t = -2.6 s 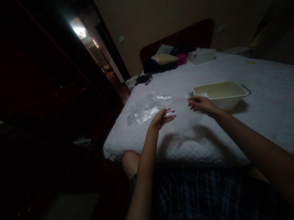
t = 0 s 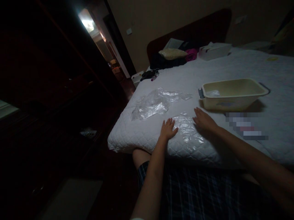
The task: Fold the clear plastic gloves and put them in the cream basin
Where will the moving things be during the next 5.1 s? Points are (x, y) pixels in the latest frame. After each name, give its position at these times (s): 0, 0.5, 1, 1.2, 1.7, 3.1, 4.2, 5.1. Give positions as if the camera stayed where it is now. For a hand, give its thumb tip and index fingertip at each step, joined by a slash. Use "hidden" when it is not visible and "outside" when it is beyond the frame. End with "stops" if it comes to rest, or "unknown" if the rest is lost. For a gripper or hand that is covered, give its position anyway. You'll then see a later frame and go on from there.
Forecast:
left hand: (178, 129)/(177, 121) (178, 128)/(175, 120) (178, 130)/(174, 121) (178, 130)/(174, 122) (171, 131)/(173, 126) (171, 136)/(174, 132) (172, 135)/(173, 131) (173, 136)/(174, 134)
right hand: (193, 118)/(193, 110) (183, 120)/(184, 115) (195, 114)/(194, 112) (190, 119)/(187, 117) (183, 137)/(179, 130) (179, 142)/(177, 144) (177, 125)/(177, 125) (181, 127)/(182, 129)

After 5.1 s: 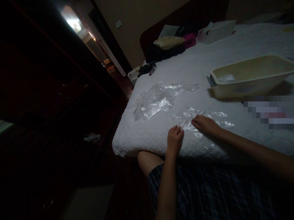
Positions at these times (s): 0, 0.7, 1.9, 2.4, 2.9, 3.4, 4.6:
clear plastic glove: (198, 123) (202, 123) (203, 124) (201, 123) (203, 124) (204, 125) (202, 124)
left hand: (183, 133)/(184, 131) (189, 137)/(191, 132) (192, 138)/(194, 133) (192, 138)/(194, 134) (198, 140)/(201, 135) (206, 145)/(207, 137) (206, 145)/(205, 136)
right hand: (191, 122)/(192, 125) (210, 137)/(201, 136) (205, 126)/(206, 120) (213, 124)/(213, 121) (232, 139)/(220, 138) (230, 139)/(218, 139) (226, 139)/(216, 139)

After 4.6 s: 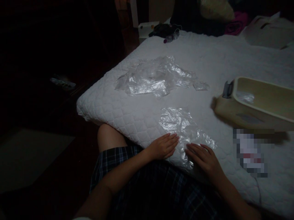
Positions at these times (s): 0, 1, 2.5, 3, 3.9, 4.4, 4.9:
right hand: (195, 155)/(186, 151) (185, 136)/(185, 134) (189, 138)/(183, 131) (209, 147)/(204, 140) (208, 157)/(205, 151) (209, 155)/(207, 150) (208, 157)/(201, 150)

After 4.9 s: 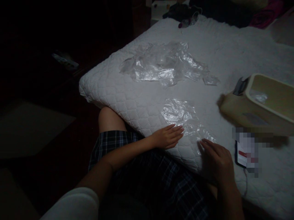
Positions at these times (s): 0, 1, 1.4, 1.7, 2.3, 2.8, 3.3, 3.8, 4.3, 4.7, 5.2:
clear plastic glove: (185, 121) (182, 116) (180, 115) (181, 115) (182, 117) (182, 117) (182, 117) (179, 114) (178, 113) (178, 113) (181, 117)
left hand: (176, 143)/(182, 135) (176, 143)/(182, 136) (176, 143)/(182, 136) (176, 144)/(182, 136) (176, 143)/(182, 136) (176, 143)/(182, 136) (176, 143)/(182, 136) (176, 143)/(182, 136) (175, 143)/(182, 135) (176, 143)/(184, 136) (171, 129)/(176, 123)
right hand: (204, 151)/(199, 143) (191, 128)/(189, 123) (188, 125)/(189, 119) (187, 127)/(185, 124) (208, 131)/(207, 124) (211, 134)/(210, 132) (211, 124)/(215, 119) (194, 116)/(192, 112) (188, 119)/(187, 111) (189, 123)/(184, 119) (197, 119)/(196, 115)

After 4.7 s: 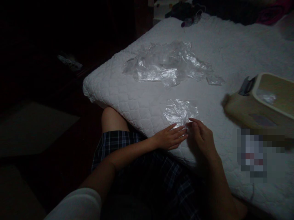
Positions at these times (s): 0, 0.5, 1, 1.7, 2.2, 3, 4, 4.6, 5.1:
clear plastic glove: (181, 114) (184, 118) (184, 117) (186, 119) (186, 122) (186, 122) (188, 121) (188, 119) (188, 118)
left hand: (178, 144)/(187, 137) (173, 130)/(179, 123) (170, 109)/(169, 107) (172, 110)/(171, 106) (169, 110)/(171, 110) (169, 113)/(171, 115) (171, 108)/(168, 115) (175, 112)/(171, 102) (173, 113)/(171, 107)
right hand: (193, 124)/(187, 119) (201, 120)/(200, 115) (195, 112)/(196, 111) (200, 113)/(201, 112) (199, 114)/(200, 111) (200, 115)/(199, 114) unknown

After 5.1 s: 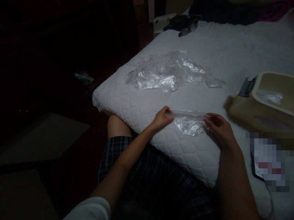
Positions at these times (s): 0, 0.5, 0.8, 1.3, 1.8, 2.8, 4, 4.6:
clear plastic glove: (189, 122) (189, 124) (188, 124) (189, 124) (189, 123) (190, 125) (195, 125) (195, 124)
left hand: (173, 118)/(171, 113) (173, 119)/(172, 112) (173, 118)/(172, 112) (176, 121)/(175, 114) (174, 119)/(174, 115) (174, 120)/(174, 118) (178, 126)/(179, 128) (178, 127)/(178, 127)
right hand: (204, 120)/(206, 115) (202, 122)/(204, 116) (200, 123)/(203, 115) (200, 122)/(205, 113) (201, 122)/(204, 114) (202, 122)/(206, 115) (220, 122)/(221, 115) (181, 132)/(187, 117)

